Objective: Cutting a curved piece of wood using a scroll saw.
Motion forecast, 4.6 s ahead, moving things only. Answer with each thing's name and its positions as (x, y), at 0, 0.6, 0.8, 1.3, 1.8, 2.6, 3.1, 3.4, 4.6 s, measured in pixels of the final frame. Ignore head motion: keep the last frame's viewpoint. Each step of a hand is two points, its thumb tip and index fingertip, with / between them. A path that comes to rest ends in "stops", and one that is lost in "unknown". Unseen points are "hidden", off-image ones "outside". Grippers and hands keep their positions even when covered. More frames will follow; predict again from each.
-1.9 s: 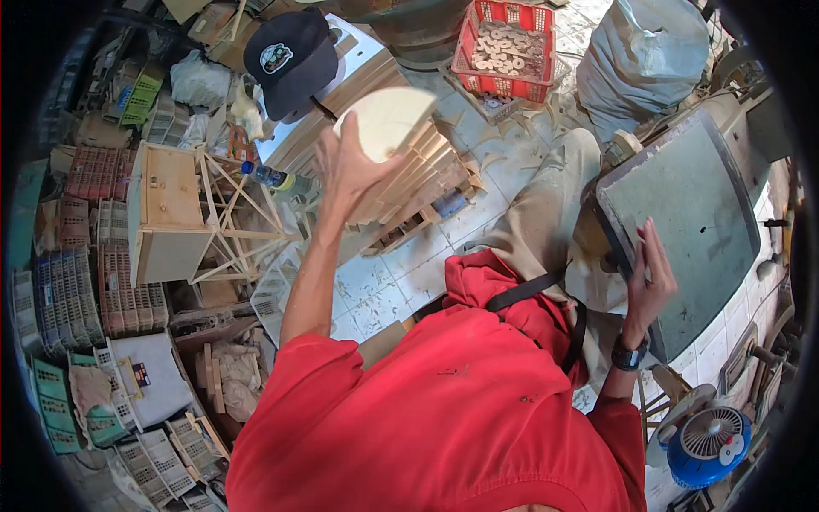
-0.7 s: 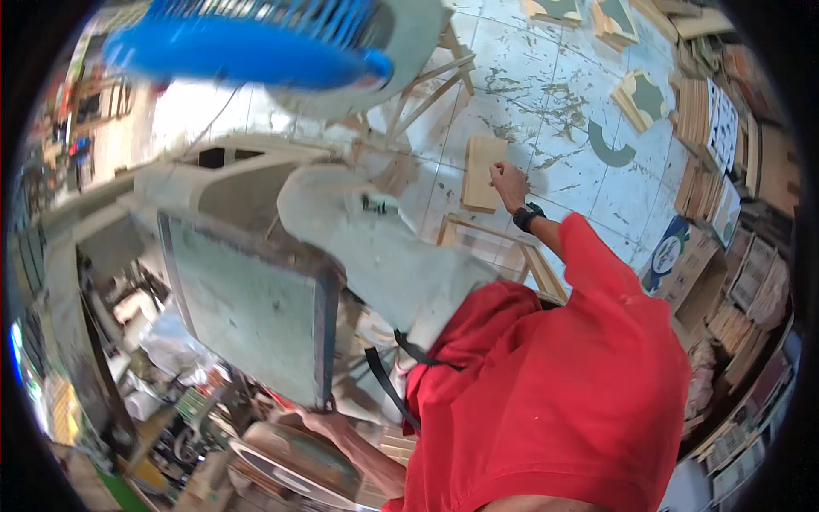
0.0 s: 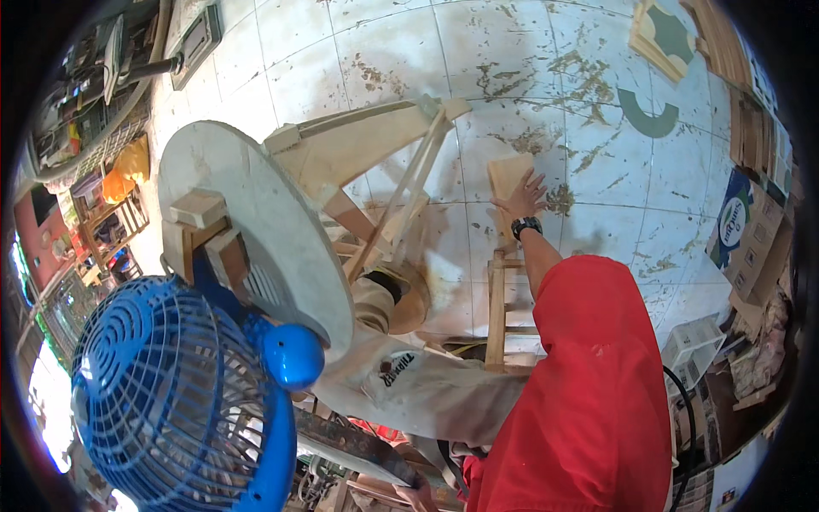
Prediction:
rectangular wooden board with curved pencil line: (512, 189) (518, 211) (515, 261) (384, 476) (369, 467) (362, 452) (322, 437) stops
left hand: (389, 475)/(394, 466) (395, 473)/(398, 462) (392, 469)/(392, 455) (399, 456)/(400, 437) (408, 470)/(353, 477) (396, 452)/(359, 458) (360, 445)/(337, 448) stops
right hand: (492, 201)/(536, 168) (508, 226)/(515, 181) (508, 269)/(502, 224) (424, 475)/(385, 488) (407, 466)/(332, 453) (410, 458)/(347, 448) (361, 427)/(320, 438) (356, 424)/(318, 436) (358, 429)/(325, 438)

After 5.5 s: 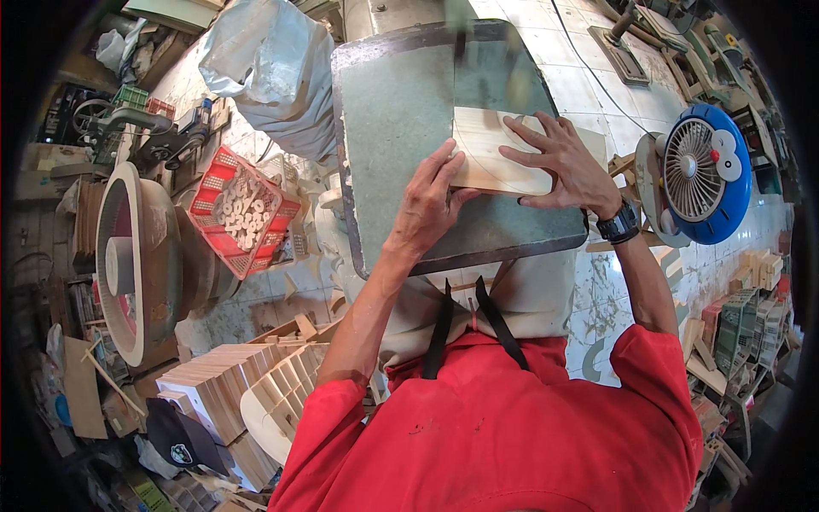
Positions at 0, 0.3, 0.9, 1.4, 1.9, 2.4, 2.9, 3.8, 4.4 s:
right hand: (524, 202)/(499, 150) (524, 201)/(498, 150) (523, 200)/(500, 150) (528, 194)/(500, 147) (527, 194)/(499, 145) (524, 195)/(497, 145) (522, 196)/(497, 143) (522, 191)/(496, 140) (542, 201)/(521, 141)

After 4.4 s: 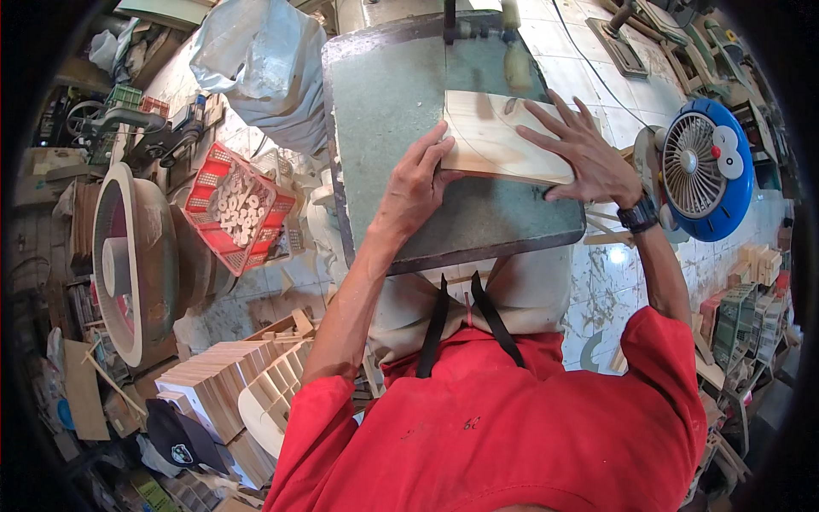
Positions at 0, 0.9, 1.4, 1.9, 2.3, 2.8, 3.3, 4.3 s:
left hand: (452, 172)/(453, 141) (449, 168)/(449, 137) (448, 166)/(449, 134) (448, 166)/(448, 132) (444, 164)/(447, 130) (439, 160)/(446, 128) (443, 163)/(442, 127) (434, 152)/(441, 120)

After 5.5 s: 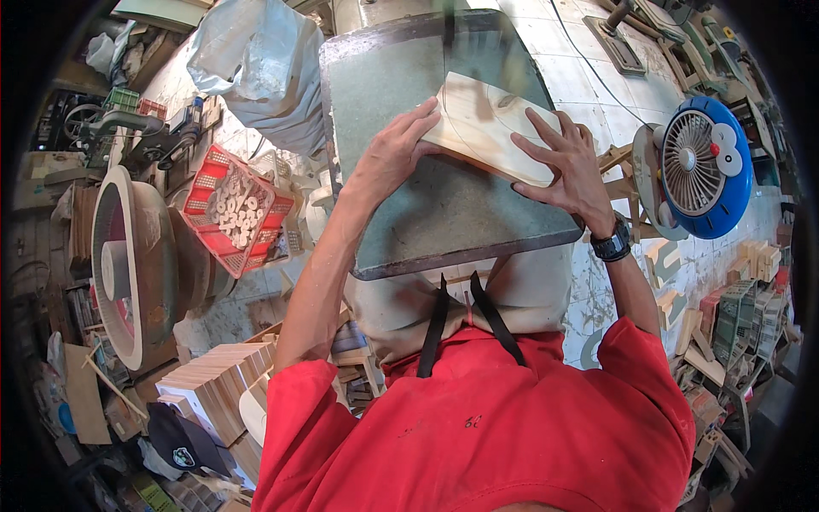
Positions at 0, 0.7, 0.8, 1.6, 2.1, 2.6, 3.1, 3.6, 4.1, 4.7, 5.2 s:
left hand: (433, 149)/(437, 116) (433, 144)/(437, 113) (433, 143)/(437, 112) (486, 162)/(425, 106) (483, 162)/(425, 103) unknown
right hand: (520, 188)/(513, 137) (519, 184)/(512, 133) (518, 184)/(512, 133) (511, 184)/(510, 136) (509, 184)/(508, 136) (504, 183)/(506, 135) (503, 181)/(505, 133) (504, 180)/(504, 133) (499, 180)/(503, 132) (498, 177)/(503, 129) (493, 176)/(501, 130)

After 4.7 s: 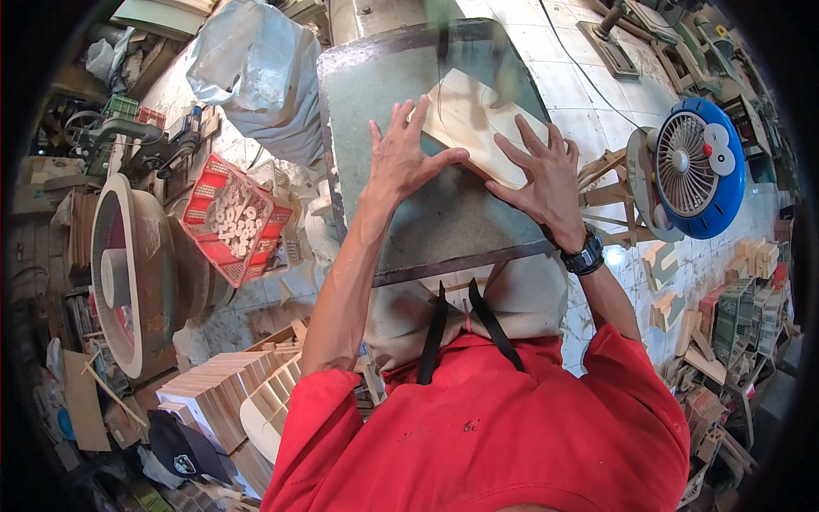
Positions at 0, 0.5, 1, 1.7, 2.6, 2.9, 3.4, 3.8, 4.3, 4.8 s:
left hand: (467, 158)/(420, 99) (467, 158)/(421, 97) (444, 134)/(422, 95) (427, 117)/(425, 91) (426, 114)/(425, 89) (425, 114)/(425, 88) (423, 117)/(423, 94) (427, 112)/(421, 91) unknown
right hand: (494, 185)/(498, 137) (489, 184)/(496, 138) (487, 184)/(494, 140) (482, 183)/(492, 140) (481, 180)/(491, 138) (480, 181)/(490, 137) (492, 216)/(493, 155) (518, 237)/(496, 183) stops

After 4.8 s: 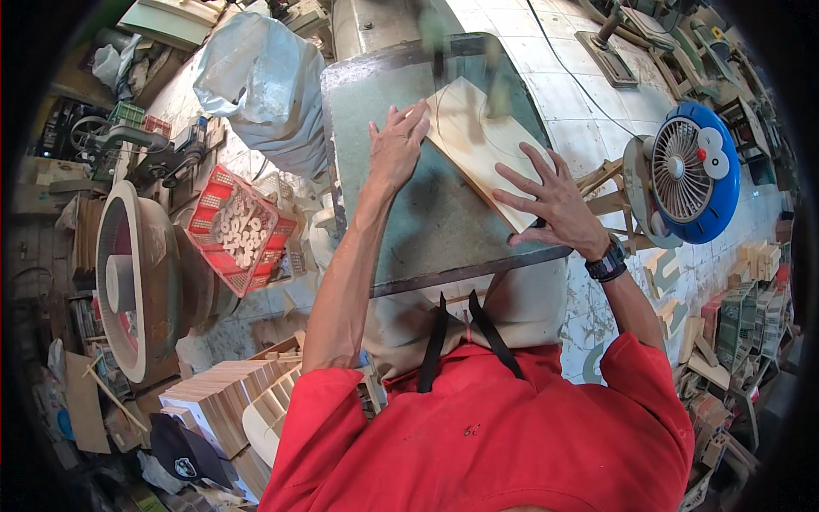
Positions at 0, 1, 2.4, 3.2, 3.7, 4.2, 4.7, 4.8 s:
right hand: (511, 249)/(490, 193) (508, 246)/(489, 192) (501, 244)/(485, 189) (500, 241)/(483, 186) (498, 238)/(482, 183) (495, 236)/(480, 180) (488, 233)/(478, 180) (485, 234)/(477, 181)

